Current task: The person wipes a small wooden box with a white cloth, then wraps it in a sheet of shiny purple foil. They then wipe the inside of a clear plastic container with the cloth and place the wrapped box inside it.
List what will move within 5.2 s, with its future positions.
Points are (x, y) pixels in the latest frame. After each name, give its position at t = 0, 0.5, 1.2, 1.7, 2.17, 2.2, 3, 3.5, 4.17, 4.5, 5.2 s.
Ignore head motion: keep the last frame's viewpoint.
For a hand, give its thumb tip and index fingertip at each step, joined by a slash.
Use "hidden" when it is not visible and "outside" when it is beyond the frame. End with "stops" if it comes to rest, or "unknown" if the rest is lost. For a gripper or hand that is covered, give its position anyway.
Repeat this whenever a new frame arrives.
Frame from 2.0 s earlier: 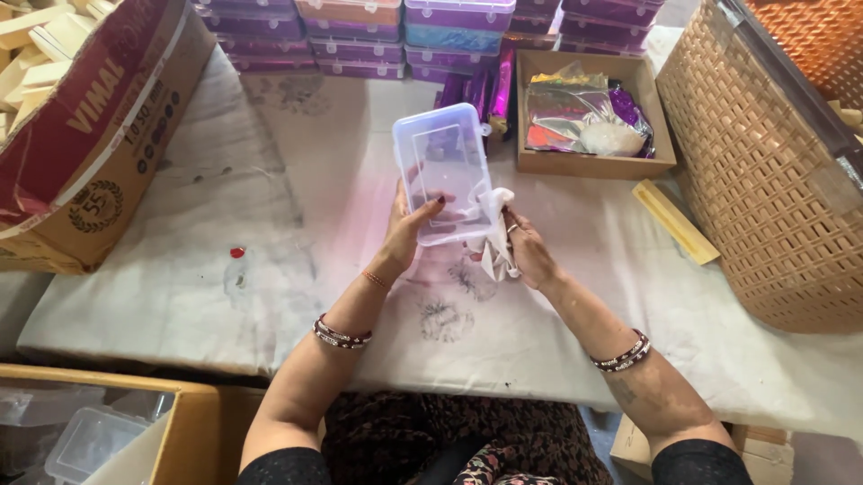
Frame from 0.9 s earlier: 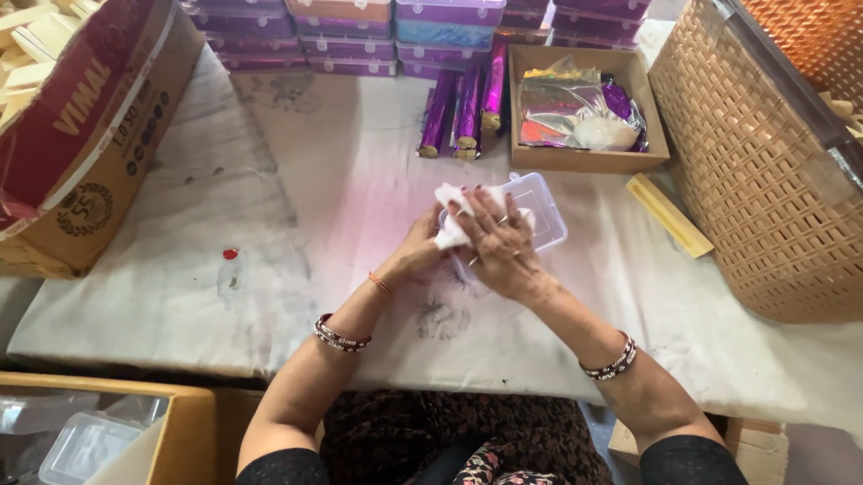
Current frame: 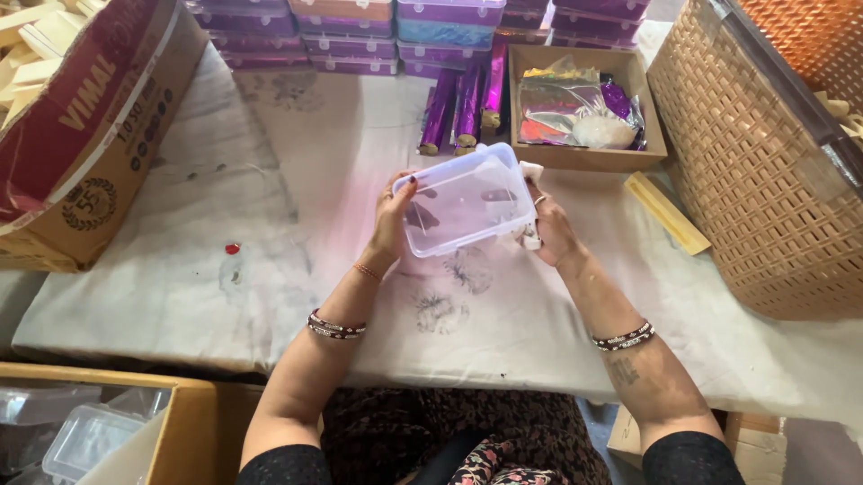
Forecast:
clear plastic hinged container: (465, 201) (483, 238) (491, 238) (455, 182) (471, 183) (482, 185) (490, 215) (499, 217) (501, 229) (460, 170) (516, 213)
white cloth: (529, 202) (523, 187) (535, 179) (497, 230) (539, 188) (548, 185) (490, 190) (544, 169) (537, 179) (520, 211) (458, 203)
left hand: (415, 182)/(424, 175) (444, 202)/(457, 200) (462, 237)/(478, 198) (437, 203)/(424, 159) (425, 191)/(408, 152) (423, 189)/(411, 153) (467, 229)/(456, 185) (468, 237)/(461, 185) (459, 232)/(455, 187) (428, 196)/(412, 161) (470, 241)/(467, 197)
right hand: (527, 182)/(498, 175) (543, 172)/(499, 186) (558, 172)/(527, 163) (506, 197)/(479, 201) (532, 179)/(532, 166) (541, 173)/(543, 160) (478, 220)/(480, 180) (566, 167)/(544, 161) (557, 166)/(524, 168) (537, 177)/(506, 178) (463, 240)/(454, 195)

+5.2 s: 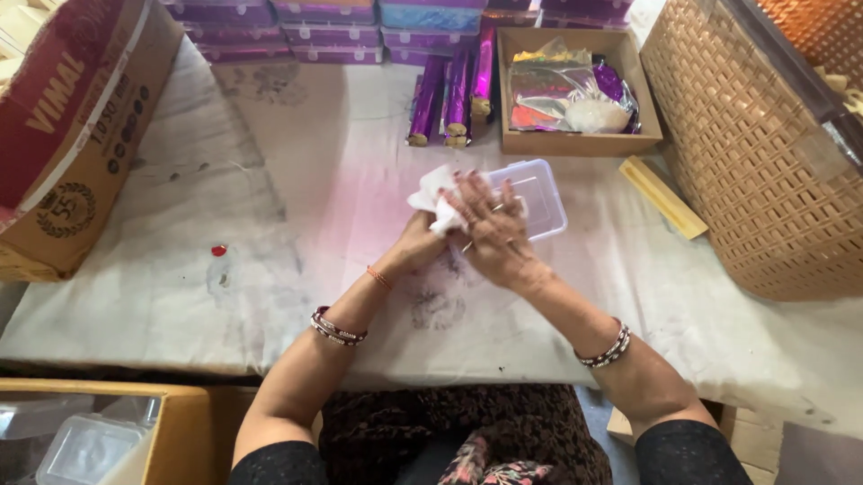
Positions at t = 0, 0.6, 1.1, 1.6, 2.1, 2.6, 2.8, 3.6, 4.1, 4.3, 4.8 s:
clear plastic hinged container: (507, 206) (490, 207) (488, 203) (460, 173) (476, 211) (415, 157) (424, 160) (505, 213) (495, 205) (495, 212) (489, 201)
white cloth: (448, 198) (539, 161) (527, 161) (522, 197) (522, 160) (475, 231) (487, 214) (437, 226) (527, 160) (537, 160) (440, 224)
left hand: (462, 236)/(458, 192) (458, 222)/(447, 176) (444, 210)/(438, 177) (425, 189)/(414, 170) (454, 228)/(451, 178) (417, 186)/(387, 149) (417, 187)/(397, 156) (475, 236)/(478, 189) (470, 231)/(442, 169) (462, 220)/(446, 179) (446, 206)/(449, 185)
right hand: (454, 235)/(443, 190) (555, 156)/(532, 157) (550, 159)/(519, 155) (536, 165)/(501, 164) (539, 166)/(507, 170) (490, 195)/(456, 207) (483, 200)/(477, 199) (444, 257)/(423, 216) (522, 172)/(532, 154) (532, 168)/(537, 161) (453, 247)/(432, 216)

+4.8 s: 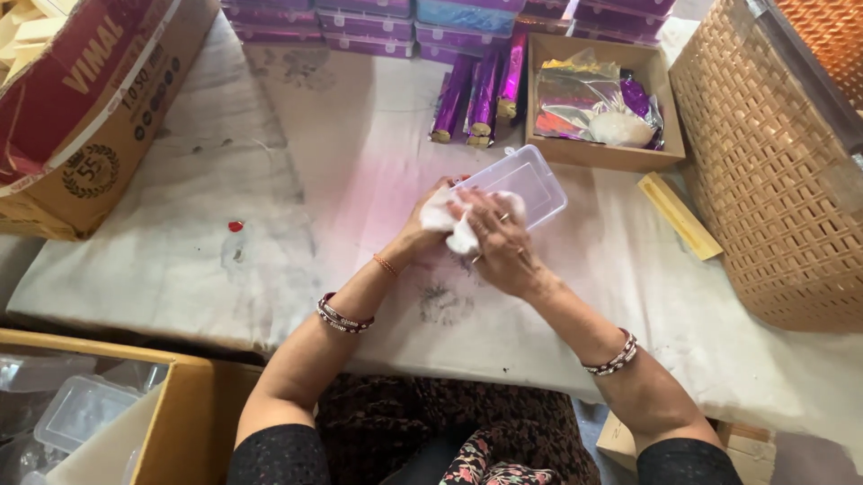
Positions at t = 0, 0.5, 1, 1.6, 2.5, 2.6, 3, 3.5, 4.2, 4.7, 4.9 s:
white cloth: (458, 220) (546, 163) (460, 211) (570, 152) (548, 161) (550, 156) (472, 196) (541, 160) (516, 166) (454, 213) (493, 174)
right hand: (469, 244)/(451, 210) (549, 187)/(550, 163) (476, 235)/(463, 200) (566, 174)/(577, 152) (551, 178)/(560, 157) (552, 180)/(563, 151) (486, 227)/(477, 188) (543, 184)/(549, 159) (520, 199)/(522, 159) (463, 237)/(457, 194) (493, 208)/(494, 164)

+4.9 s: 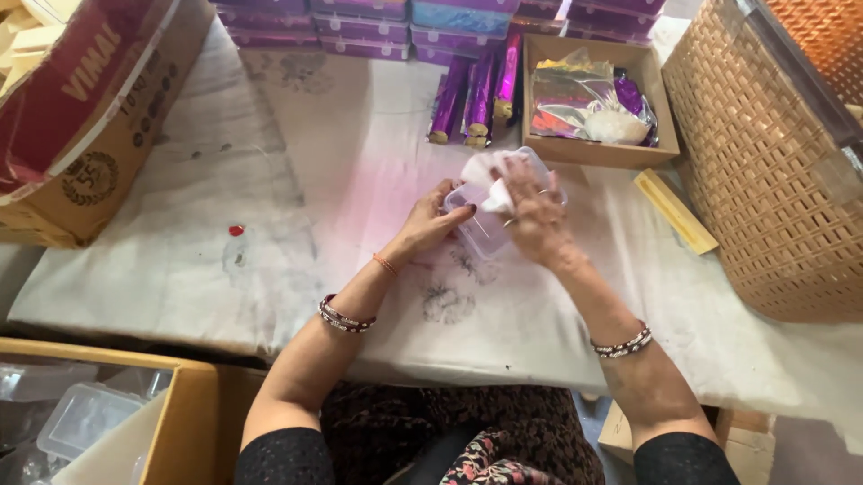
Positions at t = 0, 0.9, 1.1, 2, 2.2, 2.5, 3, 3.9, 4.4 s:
clear plastic hinged container: (502, 203) (503, 208) (499, 211) (488, 214) (459, 179) (491, 222) (492, 215) (462, 183) (492, 232)
white cloth: (494, 179) (504, 175) (545, 159) (539, 168) (526, 185) (539, 169) (540, 174) (523, 199) (533, 170)
left hand: (472, 211)/(471, 188) (471, 211)/(476, 191) (467, 206)/(472, 185) (457, 199)/(451, 174) (427, 179)/(418, 161) (459, 208)/(455, 185) (458, 205)/(451, 177) (433, 180)/(422, 162) (475, 231)/(465, 183)
right hand: (494, 213)/(494, 169) (505, 210)/(505, 170) (543, 179)/(550, 161) (557, 172)/(528, 165) (536, 184)/(507, 176) (560, 171)/(525, 165) (558, 177)/(529, 169) (542, 184)/(517, 183) (550, 177)/(518, 178)

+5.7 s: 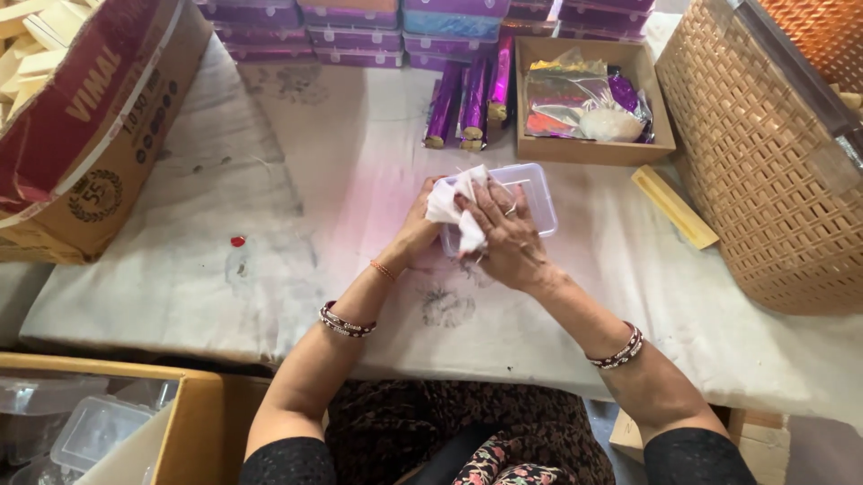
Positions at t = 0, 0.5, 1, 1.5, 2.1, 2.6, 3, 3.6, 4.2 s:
clear plastic hinged container: (496, 210) (482, 196) (459, 182) (462, 181) (493, 169) (497, 209) (460, 186) (503, 224) (554, 207)
white cloth: (458, 205) (554, 158) (585, 184) (582, 181) (582, 181) (582, 181) (658, 189) (665, 192) (665, 192)
left hand: (458, 211)/(454, 179) (448, 195)/(439, 169) (412, 169)/(417, 161) (441, 191)/(405, 140) (442, 204)/(428, 144) (451, 203)/(455, 176) (421, 189)/(418, 156) (455, 209)/(465, 190) (453, 185)/(452, 164)
right hand: (455, 255)/(460, 195) (559, 182)/(563, 160) (510, 192)/(528, 158) (490, 206)/(503, 183) (555, 164)/(539, 158) (565, 162)/(532, 167) (633, 153)/(623, 148) (560, 159)/(561, 154) (677, 144)/(637, 148)

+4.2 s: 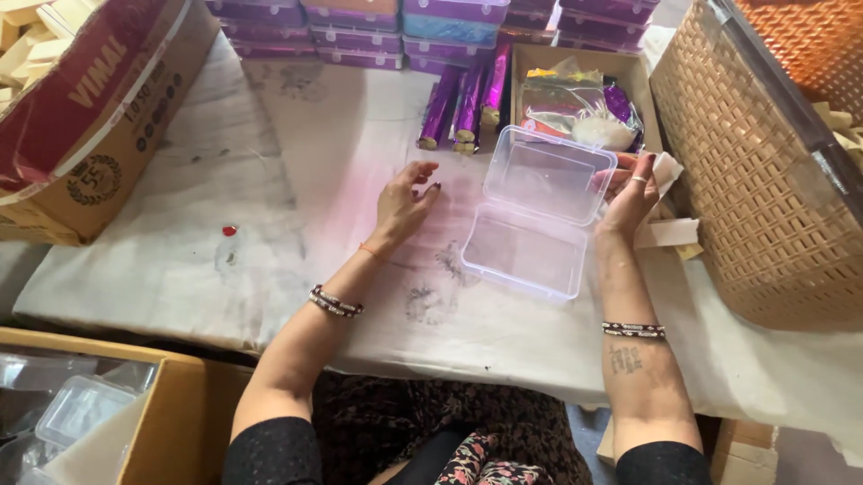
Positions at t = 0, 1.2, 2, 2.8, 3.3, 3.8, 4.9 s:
purple foil-wrapped wooden box: (469, 101) (447, 105) (474, 181) (479, 186) (483, 186) (477, 181) (476, 186)
left hand: (436, 186)/(435, 166) (438, 122)/(426, 114) (415, 178)/(428, 179) (403, 171)/(428, 163) (436, 197)/(440, 175) (427, 183)/(433, 170) (429, 181)/(436, 174)
right hand: (655, 155)/(617, 158) (640, 160)/(601, 165) (537, 184)/(560, 128) (523, 183)/(523, 166) (525, 186)/(528, 169) (519, 184)/(520, 175) (515, 197)/(518, 174)

